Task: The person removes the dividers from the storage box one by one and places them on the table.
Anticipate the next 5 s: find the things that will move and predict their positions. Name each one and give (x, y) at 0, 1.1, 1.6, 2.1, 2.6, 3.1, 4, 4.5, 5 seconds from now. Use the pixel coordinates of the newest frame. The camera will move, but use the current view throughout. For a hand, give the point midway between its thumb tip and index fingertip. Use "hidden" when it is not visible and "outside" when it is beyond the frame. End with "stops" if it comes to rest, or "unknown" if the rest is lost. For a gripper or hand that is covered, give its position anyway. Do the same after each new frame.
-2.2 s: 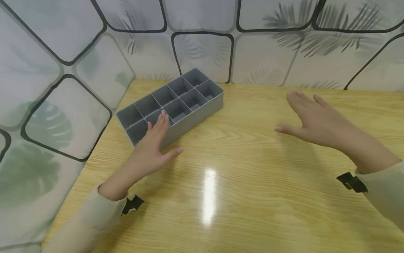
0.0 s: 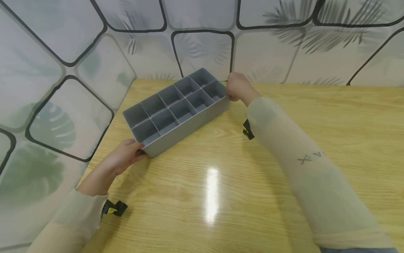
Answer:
gray compartment storage box: (177, 111) (212, 115) (226, 115) (236, 117) (244, 122) (250, 127) (249, 131) stops
left hand: (147, 141) (170, 138) (179, 136) (186, 134) (191, 134) (193, 140) (190, 144) (191, 146) (191, 148)
right hand: (232, 92) (265, 110) (280, 121) (290, 131) (299, 142) (306, 150) (308, 156) (308, 158) (309, 160)

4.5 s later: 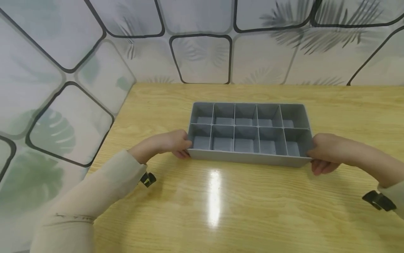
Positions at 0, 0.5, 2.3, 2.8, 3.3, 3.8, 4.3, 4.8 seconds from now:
gray square divider: (281, 116) (281, 116) (281, 116) (280, 119) (281, 120) (282, 118) (286, 116) (291, 107)
right hand: (309, 159) (309, 162) (280, 119) (282, 119) (284, 118) (291, 111) (296, 107) (308, 100)

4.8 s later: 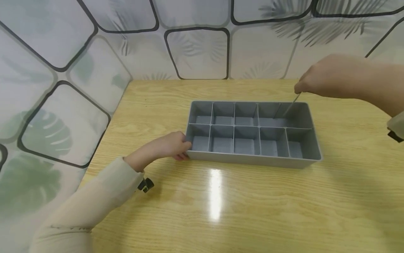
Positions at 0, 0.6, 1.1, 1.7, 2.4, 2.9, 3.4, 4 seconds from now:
gray square divider: (292, 104) (321, 78) (332, 88) (329, 97) (323, 97) stops
right hand: (309, 95) (329, 73) (342, 85) (337, 93) (328, 100) (337, 96) (327, 100) (313, 113)

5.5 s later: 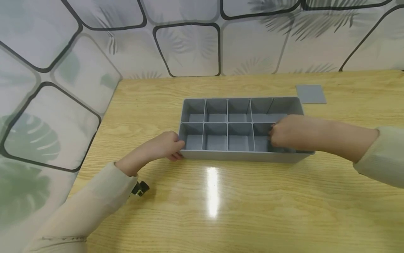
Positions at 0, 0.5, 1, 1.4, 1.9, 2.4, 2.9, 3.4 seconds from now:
gray square divider: (280, 139) (281, 139) (281, 140) (282, 140) (284, 139) (286, 136) (287, 130) (294, 114)
right hand: (285, 140) (288, 138) (291, 133) (291, 133) (293, 131) (300, 123) (301, 122) (310, 107)

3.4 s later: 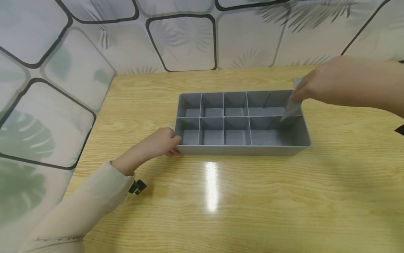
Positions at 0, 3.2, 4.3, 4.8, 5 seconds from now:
gray square divider: (291, 108) (344, 81) (341, 85) stops
right hand: (306, 100) (357, 82) unknown

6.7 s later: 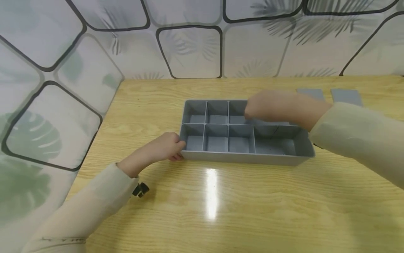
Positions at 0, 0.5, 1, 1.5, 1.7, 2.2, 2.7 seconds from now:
gray square divider: (252, 115) (252, 115) (252, 115) (253, 114) (254, 113) (259, 110) (282, 100)
right hand: (252, 120) (256, 119) (258, 117) (263, 111) (264, 109) (274, 103) (300, 93)

